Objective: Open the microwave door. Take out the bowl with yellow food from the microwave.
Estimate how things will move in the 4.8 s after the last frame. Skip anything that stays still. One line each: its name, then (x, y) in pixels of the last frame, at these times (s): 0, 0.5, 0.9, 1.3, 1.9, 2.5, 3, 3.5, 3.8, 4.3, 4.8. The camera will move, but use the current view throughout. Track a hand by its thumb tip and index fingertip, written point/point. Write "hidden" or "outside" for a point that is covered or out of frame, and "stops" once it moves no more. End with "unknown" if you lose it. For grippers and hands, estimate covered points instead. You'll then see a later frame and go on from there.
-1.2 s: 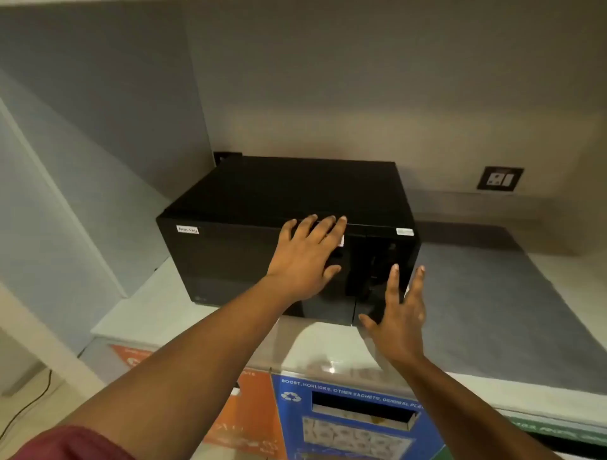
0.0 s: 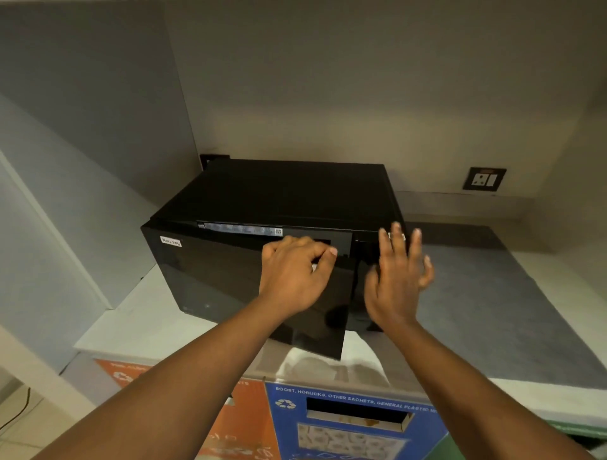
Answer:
black microwave door: (250, 288) (240, 334) (142, 383) (96, 378) (80, 386) (140, 297) stops
glass bowl with yellow food: hidden hidden (271, 245) (271, 245) (271, 245) (271, 245) (271, 245) (270, 248) (265, 257) (271, 288) (359, 326)
left hand: (330, 247)/(329, 262) (248, 282)/(236, 247) (150, 309)/(126, 254) (89, 305)/(108, 254) (127, 285)/(133, 239) (228, 257)/(226, 248) (247, 241)/(257, 242) (248, 240)/(259, 241) (242, 251)/(248, 252) (241, 281)/(249, 271) (326, 315)/(331, 299)
right hand: (375, 272)/(386, 230) (332, 256)/(337, 219) (322, 261)/(329, 218) (320, 262)/(328, 219) (315, 262)/(324, 222) (295, 256)/(291, 251) (286, 240)/(279, 245) (283, 244)/(275, 249) (280, 251)/(271, 255) (300, 284)/(305, 271) (398, 332)/(403, 314)

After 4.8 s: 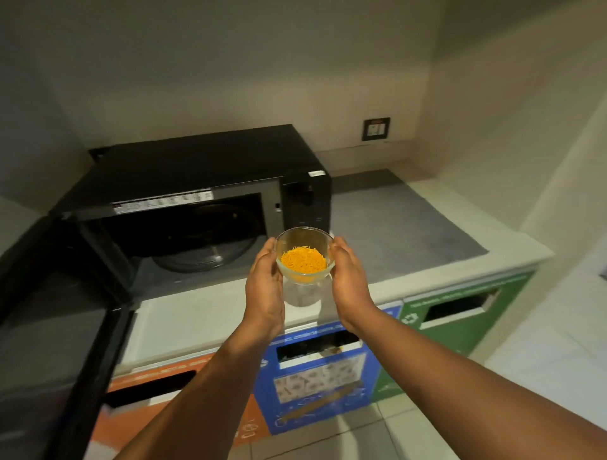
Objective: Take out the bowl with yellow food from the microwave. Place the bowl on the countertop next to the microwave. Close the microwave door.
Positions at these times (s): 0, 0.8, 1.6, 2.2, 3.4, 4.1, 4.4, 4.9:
black microwave door: (49, 346) (49, 346) (49, 346) (49, 346) (121, 332) (191, 252) (190, 246) (189, 244)
glass bowl with yellow food: (304, 256) (407, 228) stops
left hand: (274, 250)/(274, 240) (394, 219)/(396, 216) (394, 236)/(386, 232) (340, 187)/(338, 164) (89, 229)/(84, 237) (229, 208)/(219, 180) (224, 205)/(224, 177) (224, 201)/(223, 175)
right hand: (336, 244)/(337, 234) (428, 218)/(422, 217) (425, 227)/(434, 213) (338, 178)/(330, 163) (284, 184)/(281, 177) (262, 181)/(271, 171) (270, 195)/(271, 174) (270, 195)/(274, 179)

